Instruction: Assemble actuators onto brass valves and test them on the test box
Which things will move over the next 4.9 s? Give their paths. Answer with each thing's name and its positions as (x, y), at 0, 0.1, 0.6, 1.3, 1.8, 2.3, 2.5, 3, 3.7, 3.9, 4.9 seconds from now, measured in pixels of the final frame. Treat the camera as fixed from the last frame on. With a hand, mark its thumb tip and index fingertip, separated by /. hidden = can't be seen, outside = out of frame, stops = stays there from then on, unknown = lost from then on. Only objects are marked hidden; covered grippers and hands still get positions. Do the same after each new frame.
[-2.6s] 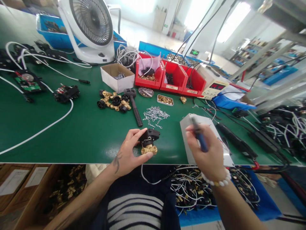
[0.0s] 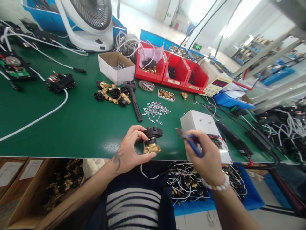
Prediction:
blue-handled cutting pliers: (190, 140) (216, 139) (168, 144) (169, 143) (216, 142) (165, 142) (212, 140) (164, 142) (166, 142) (179, 132) (145, 137)
right hand: (185, 140)/(182, 137) (188, 138)/(185, 134) (180, 140)/(174, 139) (181, 139)/(175, 138) (189, 136)/(186, 132) (182, 138)/(174, 137) (188, 135)/(185, 131) (181, 139)/(173, 138) (182, 139)/(175, 137) (169, 138)/(166, 125) (152, 144)/(153, 130)

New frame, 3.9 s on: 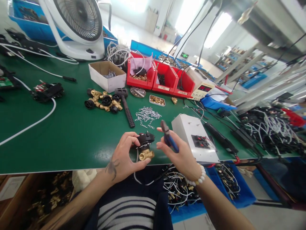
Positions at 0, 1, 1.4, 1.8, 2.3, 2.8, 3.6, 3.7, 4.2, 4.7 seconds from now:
blue-handled cutting pliers: (168, 136) (136, 143) (157, 139) (172, 143) (173, 142) (164, 145) (155, 152) (155, 152) (165, 147) (190, 143)
right hand: (159, 142)/(156, 130) (144, 150)/(144, 136) (157, 147)/(158, 134) (169, 145)/(166, 139) (174, 141)/(168, 138) (170, 143)/(164, 142) (145, 157)/(139, 144) (145, 157)/(139, 145) (170, 146)/(164, 144) (177, 142)/(173, 138)

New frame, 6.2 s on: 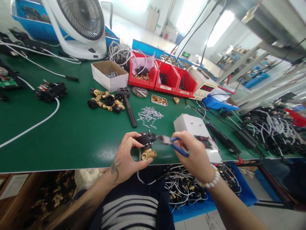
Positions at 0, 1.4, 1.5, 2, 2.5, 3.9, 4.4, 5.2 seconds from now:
blue-handled cutting pliers: (173, 144) (168, 150) (200, 142) (162, 150) (169, 146) (157, 155) (160, 155) (161, 149)
right hand: (176, 143)/(170, 141) (162, 148)/(157, 140) (177, 140)/(172, 136) (172, 148)/(165, 148) (176, 145)/(170, 142) (151, 158)/(144, 143) (152, 158)/(144, 146) (171, 150)/(164, 148)

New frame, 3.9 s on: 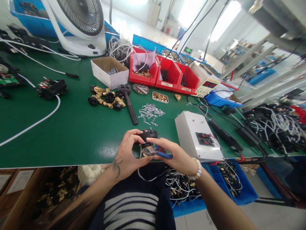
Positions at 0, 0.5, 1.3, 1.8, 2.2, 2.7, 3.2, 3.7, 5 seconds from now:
blue-handled cutting pliers: (158, 152) (161, 152) (162, 146) (198, 143) (162, 145) (172, 141) (164, 144) (174, 142) (166, 136)
right hand: (152, 155)/(145, 140) (152, 154)/(145, 143) (172, 147)/(165, 145) (180, 139)/(175, 136) (173, 144)/(167, 141) (177, 139)/(170, 137) (177, 140)/(169, 140) (177, 139)/(170, 137) (154, 146)/(154, 134)

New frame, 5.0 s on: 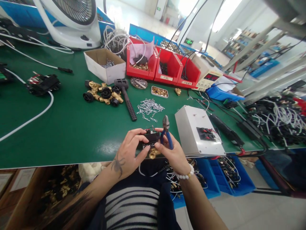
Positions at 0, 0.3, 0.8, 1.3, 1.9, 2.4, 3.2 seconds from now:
brass valve with black actuator and white cable: (152, 141) (151, 142) (151, 141) (151, 140) (150, 139) (149, 140) (157, 137)
blue-handled cutting pliers: (166, 132) (166, 132) (165, 131) (183, 143) (183, 142) (162, 146) (171, 130)
left hand: (146, 144)/(147, 142) (147, 144)/(147, 146) (150, 146)/(147, 144) (152, 151)/(145, 143) (151, 150)/(142, 142) (151, 150)/(142, 143) (159, 149)/(154, 140)
right hand: (154, 142)/(153, 130) (152, 142)/(154, 132) (151, 141)/(154, 133) (175, 141)/(172, 136) (177, 142)/(172, 138) (171, 146)/(164, 143) (168, 139)/(164, 121)

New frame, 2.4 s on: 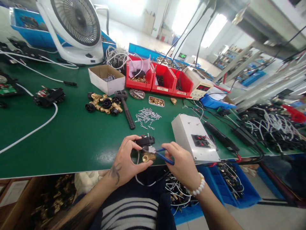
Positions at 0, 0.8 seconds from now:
brass valve with black actuator and white cable: (146, 146) (154, 143)
blue-handled cutting pliers: (159, 153) (166, 137)
left hand: (148, 157)/(140, 149) (156, 155)/(151, 147)
right hand: (168, 153)/(160, 149) (164, 145)/(160, 128)

